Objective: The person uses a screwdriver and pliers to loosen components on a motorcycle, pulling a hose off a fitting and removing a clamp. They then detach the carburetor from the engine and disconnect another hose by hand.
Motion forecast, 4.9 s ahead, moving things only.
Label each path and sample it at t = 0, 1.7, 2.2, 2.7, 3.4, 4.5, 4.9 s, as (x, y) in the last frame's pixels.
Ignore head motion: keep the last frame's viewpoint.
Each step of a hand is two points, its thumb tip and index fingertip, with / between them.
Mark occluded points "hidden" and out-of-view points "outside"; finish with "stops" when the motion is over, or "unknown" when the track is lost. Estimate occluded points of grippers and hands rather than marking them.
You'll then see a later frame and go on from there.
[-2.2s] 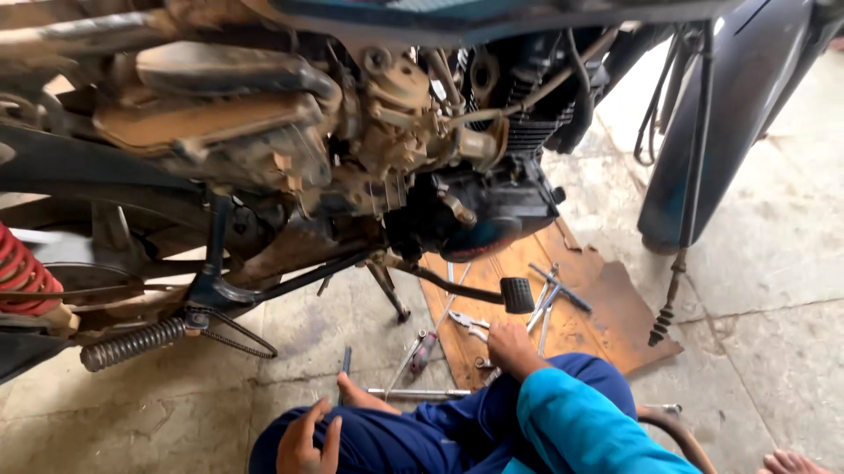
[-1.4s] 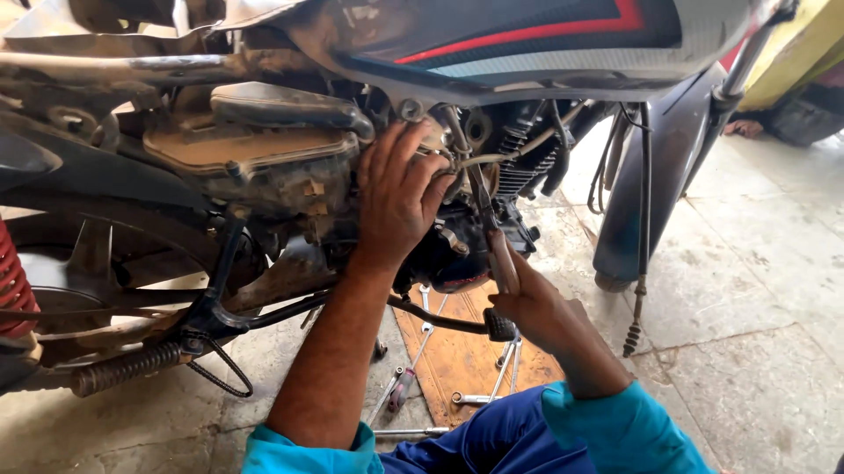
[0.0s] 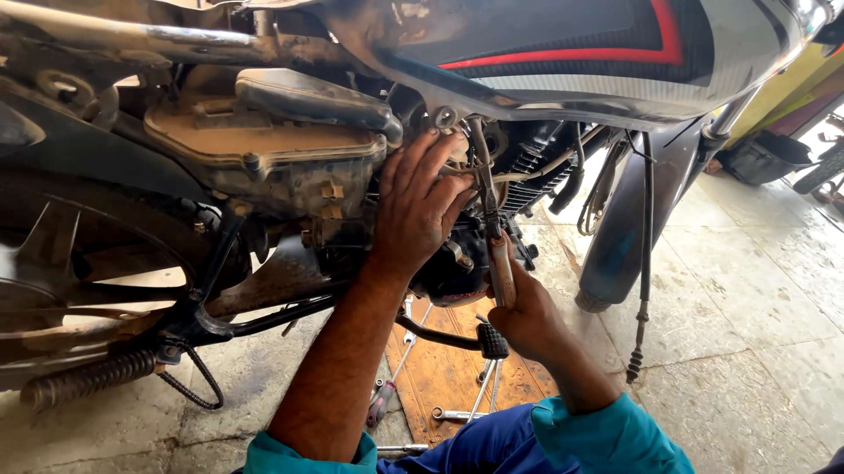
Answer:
metal pliers: (493, 221) (518, 312) hidden hidden (589, 463) hidden hidden
thin dark throttle cable: (534, 172) (534, 172) (534, 172) (534, 172) (571, 143) (583, 154) (585, 157)
dusty metal carburetor: (448, 165) (435, 168) (423, 173) (421, 176) (423, 170) stops
left hand: (476, 194)/(465, 186) (481, 194)/(482, 159) (475, 196)/(462, 178) (483, 201)/(471, 178) (485, 198)/(488, 165) (476, 212)/(470, 168) (472, 197)/(464, 183)
right hand: (500, 313)/(491, 258) (520, 362)/(511, 308) unknown

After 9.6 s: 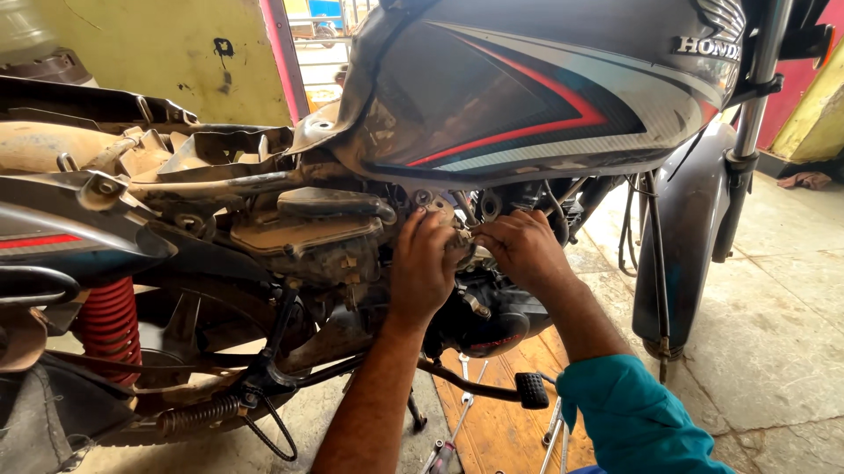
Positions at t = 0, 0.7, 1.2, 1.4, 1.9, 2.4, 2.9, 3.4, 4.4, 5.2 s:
thin dark throttle cable: (562, 198) (562, 200) (560, 202) (562, 203) (562, 202) (562, 200) (563, 201) (563, 202) (560, 202) (553, 212)
left hand: (463, 245)/(447, 226) (472, 253)/(450, 233) (464, 248)/(448, 235) (463, 243)/(445, 226) (459, 244)/(444, 228) (470, 253)/(445, 226) (440, 227)/(439, 214) (472, 253)/(449, 222) (454, 238)/(442, 216) (464, 272)/(456, 222)

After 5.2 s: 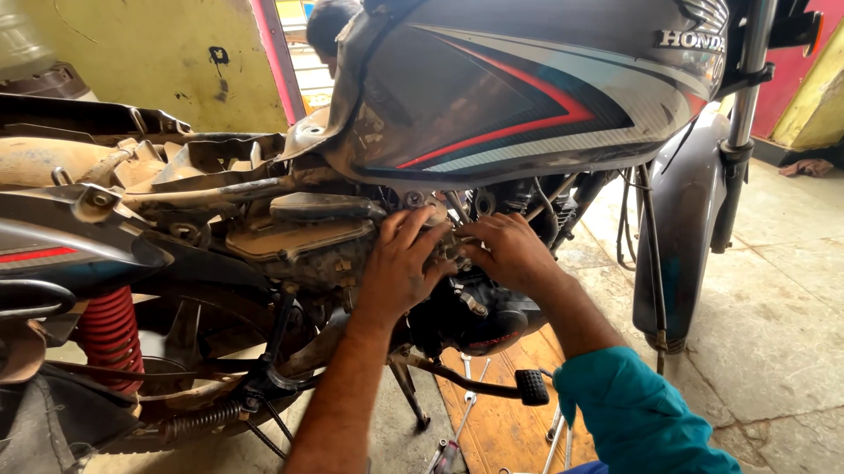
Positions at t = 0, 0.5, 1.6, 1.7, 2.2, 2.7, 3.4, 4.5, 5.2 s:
thin dark throttle cable: (541, 208) (539, 202) (567, 242) stops
dusty metal carburetor: (440, 240) (436, 240) (441, 243) (441, 243) (424, 242) (416, 243) (417, 238) (442, 243) (444, 244)
left hand: (453, 271)/(444, 221) (431, 275)/(434, 209) (425, 289)/(437, 227) (424, 282)/(436, 232) (405, 295)/(403, 284) (403, 289)/(405, 278) (410, 302)/(406, 288) (414, 248)/(399, 216) (411, 249)/(397, 218)
right hand: (461, 250)/(461, 235) (464, 245)/(465, 234) (444, 299)/(454, 282) (438, 296)/(449, 279) (423, 286)/(429, 284) (419, 292)/(425, 286) (522, 371)/(522, 345) (467, 276)/(480, 244) (468, 272)/(477, 237)

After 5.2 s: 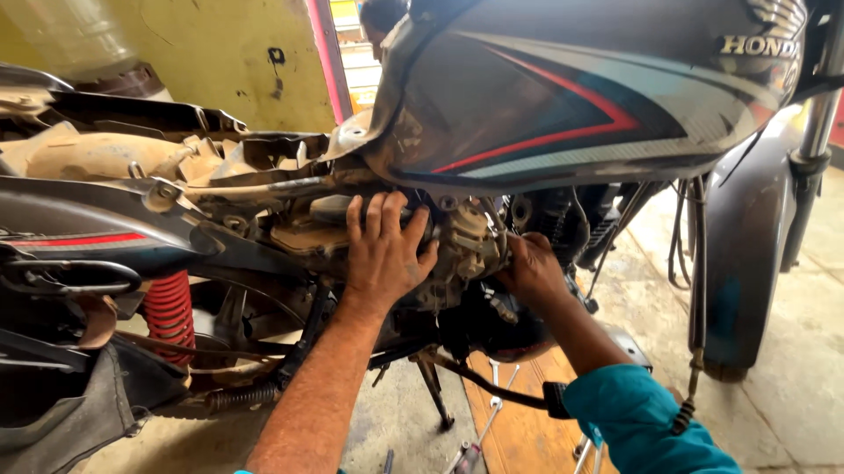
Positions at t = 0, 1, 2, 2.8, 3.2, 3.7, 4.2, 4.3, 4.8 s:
metal pliers: hidden hidden outside (590, 419) (518, 290) (510, 286) (516, 289) (517, 289) (521, 299)
dusty metal carburetor: (466, 241) (467, 238) (458, 221) stops
left hand: (433, 244)/(420, 213) (463, 292)/(441, 258) (464, 289)/(432, 269) (478, 287)/(442, 256) (484, 288)/(441, 258) (480, 279)/(441, 261) stops
right hand: (492, 271)/(503, 236) (490, 277)/(504, 232) outside (597, 473)/(584, 450) (559, 347)/(525, 279) (552, 325)/(535, 278) (532, 319)/(536, 296) (531, 324)/(535, 303) (537, 349)/(531, 339)

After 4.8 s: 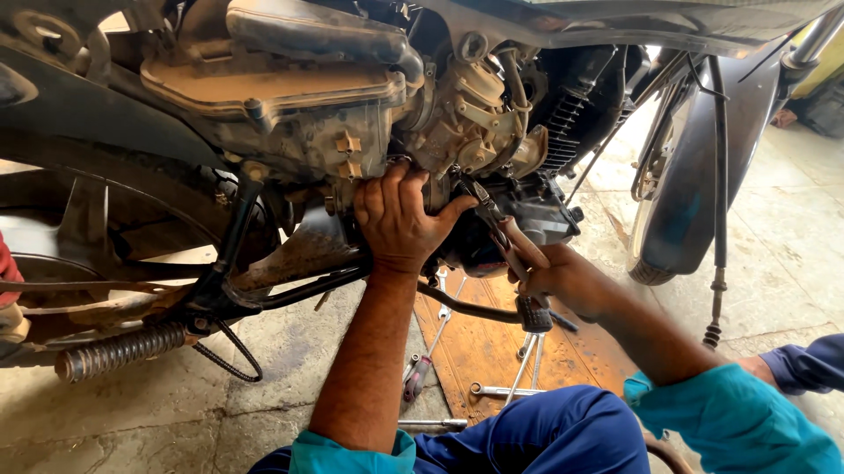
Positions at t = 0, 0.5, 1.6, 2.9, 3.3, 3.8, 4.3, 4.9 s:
metal pliers: (505, 230) (508, 211) (513, 196) (506, 185) (499, 187) (499, 232) (501, 266) (482, 252)
left hand: (477, 198)/(419, 179) (479, 203)/(421, 175) (477, 195)/(415, 170) (468, 188)/(409, 174) (463, 187)/(406, 171) (506, 221)/(528, 213) (515, 224)/(525, 247) (510, 240)/(481, 221)
right hand: (528, 290)/(516, 277) (551, 257)/(552, 203) (553, 245)/(538, 170) (584, 210)/(516, 163) (576, 205)/(529, 148) (523, 269)/(529, 197) (538, 301)/(491, 302) (488, 322)/(480, 299)

